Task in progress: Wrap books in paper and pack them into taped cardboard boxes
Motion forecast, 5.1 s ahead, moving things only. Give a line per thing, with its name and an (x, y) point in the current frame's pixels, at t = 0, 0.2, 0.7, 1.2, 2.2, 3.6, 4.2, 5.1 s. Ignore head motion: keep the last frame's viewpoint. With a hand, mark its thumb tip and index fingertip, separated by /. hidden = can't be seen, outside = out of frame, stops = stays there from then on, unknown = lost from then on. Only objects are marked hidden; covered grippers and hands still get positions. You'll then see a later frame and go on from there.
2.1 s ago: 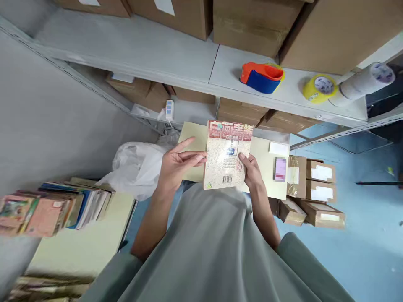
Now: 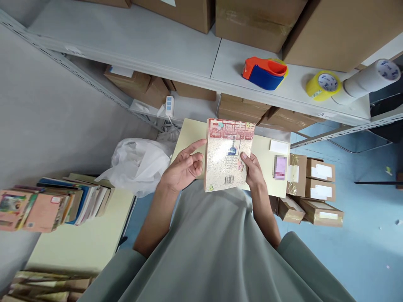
paperback book with red and blue cover art: (228, 154) (228, 154) (229, 154) (230, 153) (232, 151) (216, 149) (221, 156) (220, 152)
left hand: (196, 155)/(204, 140) (198, 155)/(204, 138) (198, 150)/(206, 137) (196, 145)/(205, 133) (195, 138)/(206, 130) (217, 156)/(218, 153) (204, 160)/(207, 157) (208, 157)/(202, 147)
right hand: (241, 153)/(234, 152) (241, 153)/(234, 152) (242, 153)/(234, 152) (243, 151)/(235, 151) (244, 150)/(236, 150) (230, 150)/(231, 143) (236, 152)/(230, 153) (227, 154)/(225, 157)

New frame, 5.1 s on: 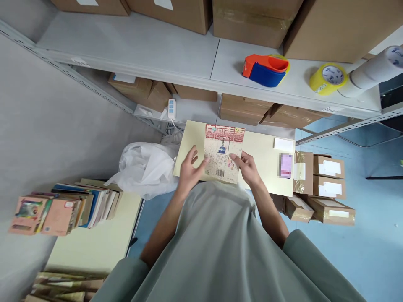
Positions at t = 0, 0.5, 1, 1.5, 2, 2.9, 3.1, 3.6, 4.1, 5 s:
paperback book with red and blue cover art: (223, 153) (222, 152) (218, 161) (215, 152) (215, 152) (220, 140) (216, 150) (203, 152) (197, 139) (197, 139)
left hand: (211, 159)/(205, 148) (209, 163)/(204, 158) (198, 157)/(198, 156) (201, 159)/(199, 156) (200, 152)/(200, 157) (217, 160)/(213, 146) (217, 161)/(206, 146) (194, 157)/(193, 152) (190, 150)/(187, 144) (140, 163)/(138, 167)
right hand: (230, 154)/(229, 157) (234, 155)/(229, 153) (234, 159)/(229, 148) (235, 153)/(231, 149) (232, 148)/(234, 155) (219, 149)/(216, 144) (221, 149)/(218, 150) (212, 153)/(211, 153) (203, 149)/(201, 148) (162, 158)/(169, 153)

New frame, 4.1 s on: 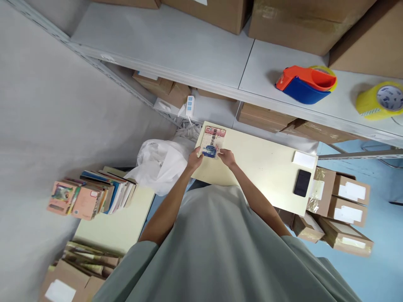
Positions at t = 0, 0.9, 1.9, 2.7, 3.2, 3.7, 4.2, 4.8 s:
long sheet of translucent white wrapping paper: hidden (160, 158) (107, 149) (140, 141) (236, 163) (251, 169) (258, 165) (247, 164)
left hand: (205, 154)/(202, 146) (158, 163)/(156, 166) (99, 145)/(108, 142) (157, 162)/(135, 128) (197, 151)/(201, 146) (219, 152)/(219, 148) (234, 157)/(231, 145) (238, 175)/(232, 159)
right hand: (218, 154)/(216, 152) (178, 162)/(185, 156) (131, 163)/(157, 140) (151, 150)/(182, 139) (288, 159)/(290, 167) (285, 178)/(284, 182) (299, 175)/(304, 172) (263, 178)/(268, 169)

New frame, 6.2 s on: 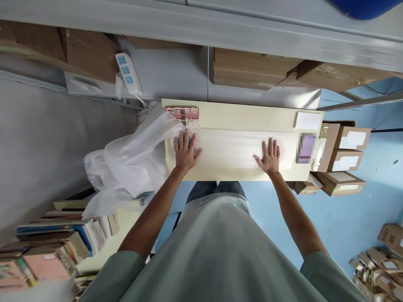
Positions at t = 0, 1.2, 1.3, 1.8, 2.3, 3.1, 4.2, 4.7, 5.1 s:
paperback book with red and blue cover art: (183, 123) (183, 123) (183, 123) (183, 129) (174, 140) (262, 149) (255, 148) stops
long sheet of translucent white wrapping paper: (229, 149) (229, 149) (229, 149) (229, 149) (229, 149) (229, 149) (236, 153) (235, 155) (234, 157)
white plastic bag: (127, 170) (118, 181) (117, 176) stops
left hand: (203, 150)/(195, 135) (130, 164)/(128, 148) (154, 148)/(155, 136) (170, 124)/(169, 134) (161, 141)/(159, 149) (254, 151)/(251, 151) (249, 151)/(244, 150) (248, 151)/(243, 151) (246, 151)/(242, 148)
right hand: (254, 156)/(263, 142) (193, 159)/(193, 143) (192, 159)/(193, 146) (191, 163)/(191, 147) (205, 156)/(205, 142) (274, 156)/(271, 157) (285, 159)/(282, 155) (286, 159)/(286, 161) (278, 161)/(280, 153)

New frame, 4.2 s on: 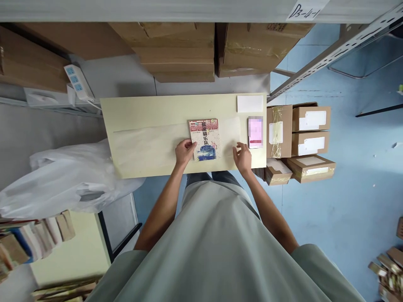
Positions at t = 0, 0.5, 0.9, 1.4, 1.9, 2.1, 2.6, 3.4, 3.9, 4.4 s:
paperback book with red and blue cover art: (205, 139) (204, 140) (204, 140) (203, 139) (203, 141) (201, 141) (194, 141) (179, 144) (174, 143) (172, 142)
long sheet of translucent white wrapping paper: (176, 145) (174, 146) (169, 147) (163, 144) (163, 144) (162, 145) (150, 144) (141, 148) (147, 146) (148, 142)
left hand: (196, 143)/(194, 143) (196, 143)/(193, 144) (194, 143)/(191, 141) (198, 143)/(191, 141) (199, 149)/(191, 141) (197, 150)/(199, 148) (204, 160)/(195, 148) (185, 163)/(185, 162) (178, 162)/(183, 165) (161, 147)/(159, 137)
right hand: (234, 147)/(234, 144) (236, 146)/(238, 150) (221, 148)/(225, 141) (196, 157)/(196, 146) (215, 137)/(218, 137) (210, 133)/(214, 139) (198, 136)/(201, 126) (178, 135)/(177, 124) (165, 128)/(166, 122) (185, 146)/(188, 142)

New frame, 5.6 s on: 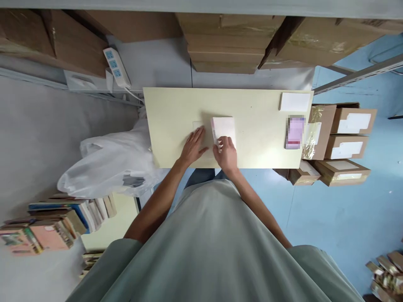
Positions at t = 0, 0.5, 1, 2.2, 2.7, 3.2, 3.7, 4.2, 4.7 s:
paperback book with red and blue cover art: (224, 134) (218, 137) (216, 139) (182, 134) (166, 115) (166, 123) stops
long sheet of translucent white wrapping paper: (217, 136) (214, 137) (214, 139) (182, 134) (165, 116) (166, 124) stops
left hand: (207, 147)/(207, 130) (201, 148)/(204, 132) (206, 149)/(207, 131) (167, 138)/(169, 130) (153, 124)/(153, 115) (146, 196)/(148, 188) (135, 265)/(136, 252) (137, 276)/(125, 274) (132, 294)/(119, 289)
right hand: (217, 145)/(216, 141) (218, 141)/(219, 137) (227, 142)/(230, 141) (195, 138)/(196, 130) (180, 122)/(180, 115) (169, 179)/(177, 166) (159, 239)/(165, 221) (131, 277)/(139, 256) (133, 294)/(144, 272)

